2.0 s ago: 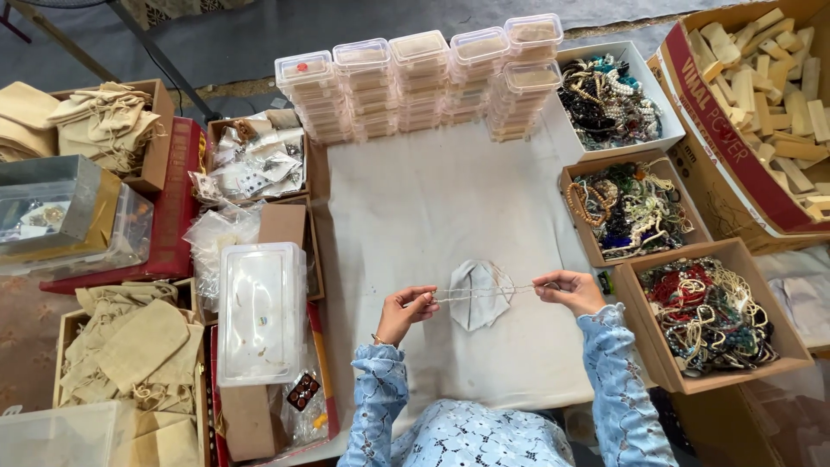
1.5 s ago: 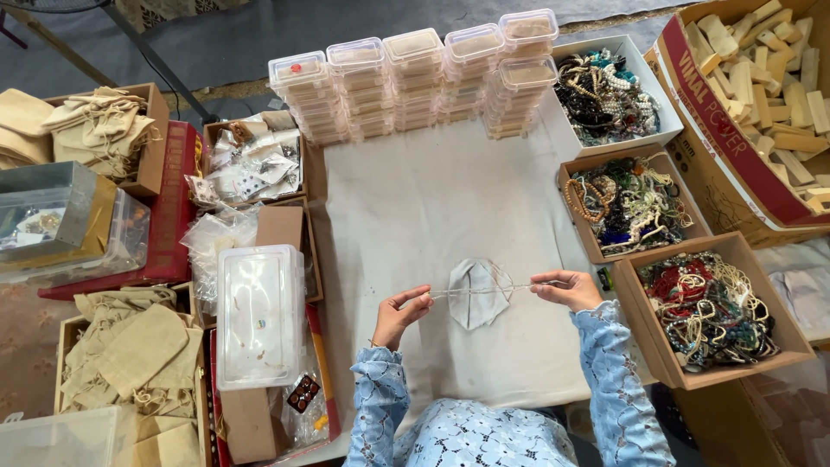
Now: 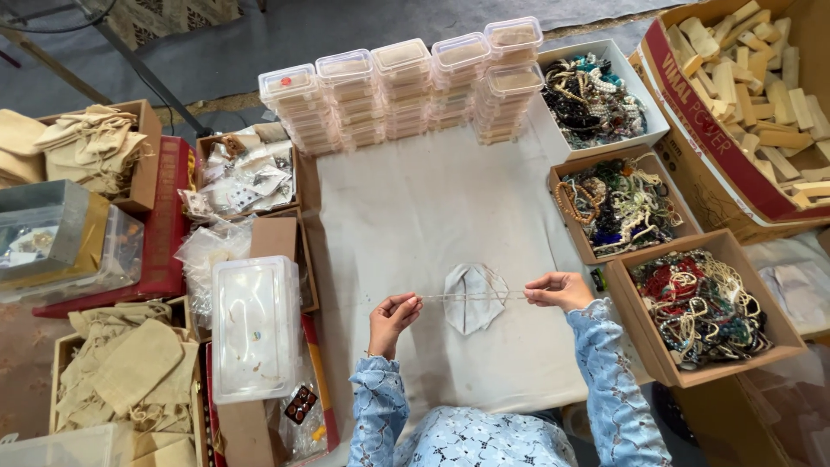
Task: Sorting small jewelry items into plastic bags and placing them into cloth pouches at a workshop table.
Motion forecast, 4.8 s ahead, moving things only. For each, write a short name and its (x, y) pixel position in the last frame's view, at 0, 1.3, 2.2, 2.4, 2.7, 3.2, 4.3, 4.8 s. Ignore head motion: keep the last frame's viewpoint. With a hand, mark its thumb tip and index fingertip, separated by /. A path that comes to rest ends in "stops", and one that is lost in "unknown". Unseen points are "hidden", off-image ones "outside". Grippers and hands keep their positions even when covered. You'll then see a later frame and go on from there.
thin silver chain necklace: (475, 296) (469, 291) (463, 273) (462, 269) (465, 268) (463, 262) (459, 277) (462, 271)
small white wiping cloth: (473, 297) (473, 297) (473, 297) (473, 297) (471, 292) (484, 303) (483, 249) (493, 238)
left hand: (412, 300)/(413, 295) (411, 300)/(411, 294) (419, 290)/(416, 285) (420, 290)/(418, 283) (421, 292)/(416, 279) (421, 297)/(419, 291) stops
right hand: (530, 292)/(528, 287) (526, 279)/(525, 273) (498, 251)/(500, 245) (493, 253)/(496, 240) (443, 305)/(455, 274) (492, 300)/(481, 285) (487, 251)/(487, 245) (502, 249)/(487, 236)

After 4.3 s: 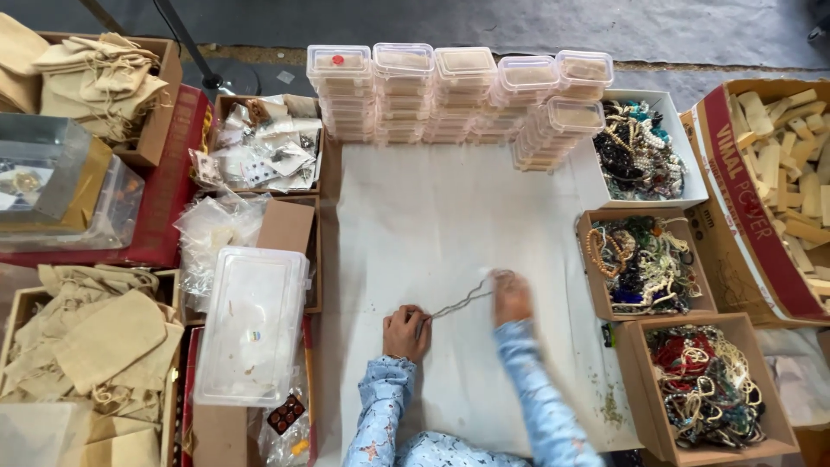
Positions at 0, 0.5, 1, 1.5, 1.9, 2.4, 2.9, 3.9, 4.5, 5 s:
thin silver chain necklace: (464, 301) (469, 295) (468, 296) (468, 297) (471, 286) (468, 293) (467, 291) (469, 298) stops
small white wiping cloth: (494, 278) (507, 268) (509, 272) (511, 282) (515, 271) (478, 288) (504, 271) (518, 310) (525, 321) (522, 320)
left hand: (428, 320)/(426, 317) (426, 319)/(423, 316) (424, 320)/(421, 316) (425, 316)/(423, 313) (419, 317)/(423, 305) (428, 315)/(424, 306) (427, 312)/(420, 312) (437, 355)/(418, 327) outside unknown
right hand: (498, 280)/(499, 274) (513, 281)/(501, 264) (517, 291)/(502, 269) (508, 287)/(505, 274) (513, 276)/(514, 272) (477, 295)/(474, 283) (514, 277)/(504, 264) (508, 330)/(514, 306) (510, 343)/(516, 315) (509, 347)/(515, 321)

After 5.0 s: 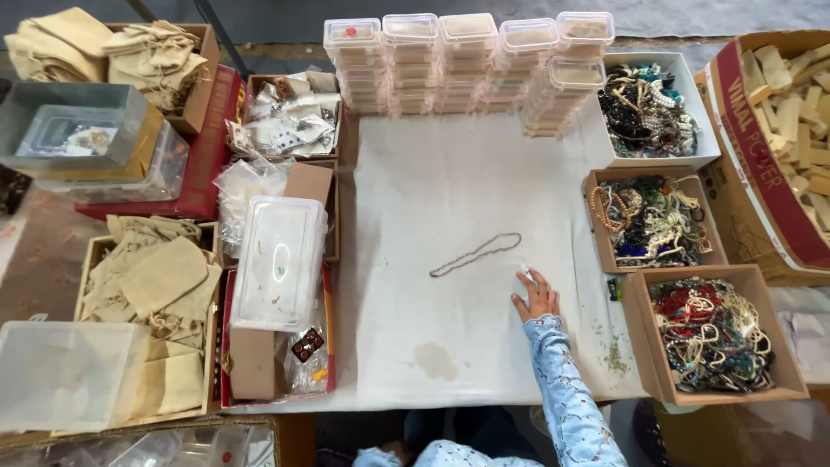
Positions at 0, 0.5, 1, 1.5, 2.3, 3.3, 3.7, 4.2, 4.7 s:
small white wiping cloth: (525, 272) (520, 274) (522, 269) (526, 268) (442, 263) (467, 251) (509, 231) (509, 237) (515, 226)
right hand: (512, 298)/(519, 272) (509, 298)/(516, 272) (507, 295)/(513, 269) (521, 290)/(522, 268) (463, 276)/(447, 258) (483, 265)/(465, 244) (519, 244)/(504, 223) (503, 241)/(504, 224) (515, 230)/(513, 221)

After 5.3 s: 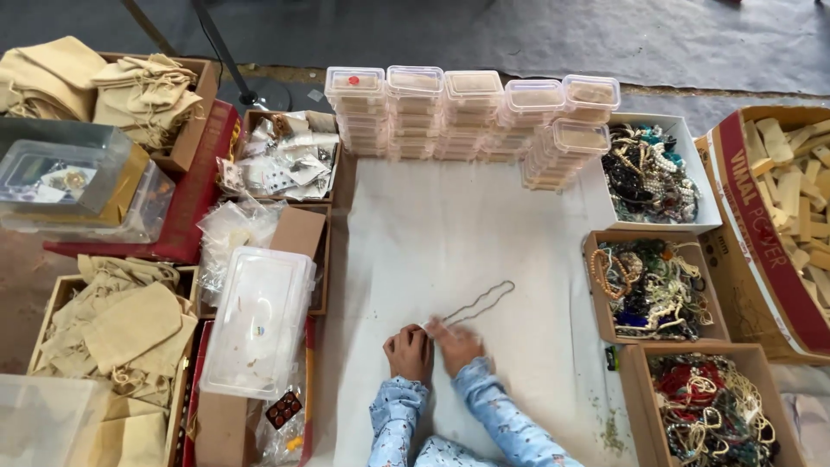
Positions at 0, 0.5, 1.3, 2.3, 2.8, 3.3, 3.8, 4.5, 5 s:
small white wiping cloth: (434, 324) (497, 289) (435, 328) (507, 282) (503, 293) (511, 299) (514, 291) (503, 296) (451, 326)
right hand: (452, 336)/(438, 317) (508, 305)/(496, 289) (453, 341)/(435, 323) (525, 300)/(511, 276) (507, 305)/(507, 292) (513, 306)/(508, 291) (516, 297)/(508, 283) (509, 312)/(492, 291) (469, 339)/(451, 320)

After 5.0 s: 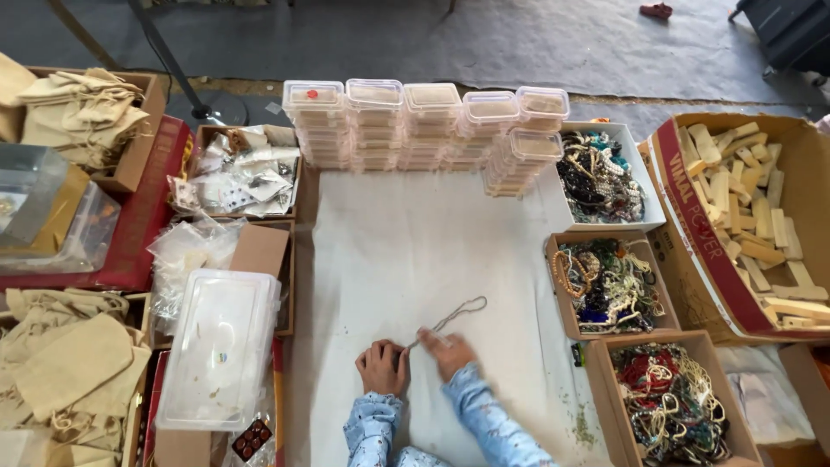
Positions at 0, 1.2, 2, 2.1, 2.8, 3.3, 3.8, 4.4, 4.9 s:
thin silver chain necklace: (450, 317) (453, 320) (438, 326) (443, 326) (454, 324) (439, 331) (429, 318) (432, 325) (422, 322)
small white wiping cloth: (423, 333) (409, 341) (455, 317) (486, 302) (502, 300) (531, 334) stops
left hand: (406, 350)/(400, 348) (406, 348)/(398, 346) (399, 348)/(393, 347) (400, 348)/(394, 348) (406, 349)/(400, 347) (412, 345)/(408, 343) (427, 321)/(417, 302) (423, 304)/(437, 299) (405, 300)/(409, 286)
right hand: (442, 345)/(423, 328) (438, 352)/(418, 329) (464, 338)/(445, 313) (489, 323)/(474, 298) (505, 324)/(493, 298) (461, 318)/(465, 301) (435, 321)/(432, 315) (453, 289)/(449, 285) (441, 309)/(440, 303)

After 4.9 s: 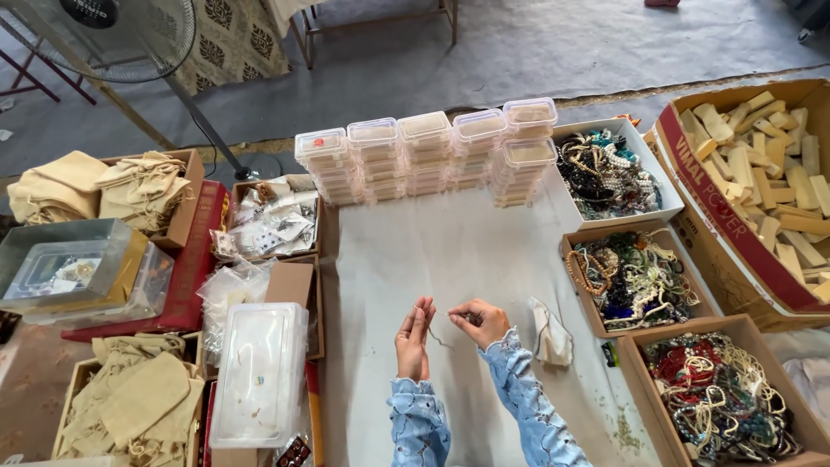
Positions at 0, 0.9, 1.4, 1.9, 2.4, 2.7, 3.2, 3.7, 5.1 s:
thin silver chain necklace: (437, 331) (465, 321) (461, 324) (458, 329) (437, 333) (447, 328) (449, 339) (472, 332) (441, 334)
left hand: (419, 311)/(423, 299) (460, 324)/(459, 318) (458, 329)/(459, 326) (448, 316)/(460, 312) (425, 312)/(429, 303) (442, 316)/(443, 305) (446, 326)/(446, 317) (466, 335)/(471, 337) (429, 315)/(427, 306)
right hand: (453, 316)/(452, 311) (464, 315)/(466, 307) (462, 318)/(467, 309) (467, 313)/(465, 312) (445, 328)/(444, 323) (455, 335)/(448, 325) (458, 338)/(450, 331) (470, 330)/(468, 321) (455, 344)/(449, 328)

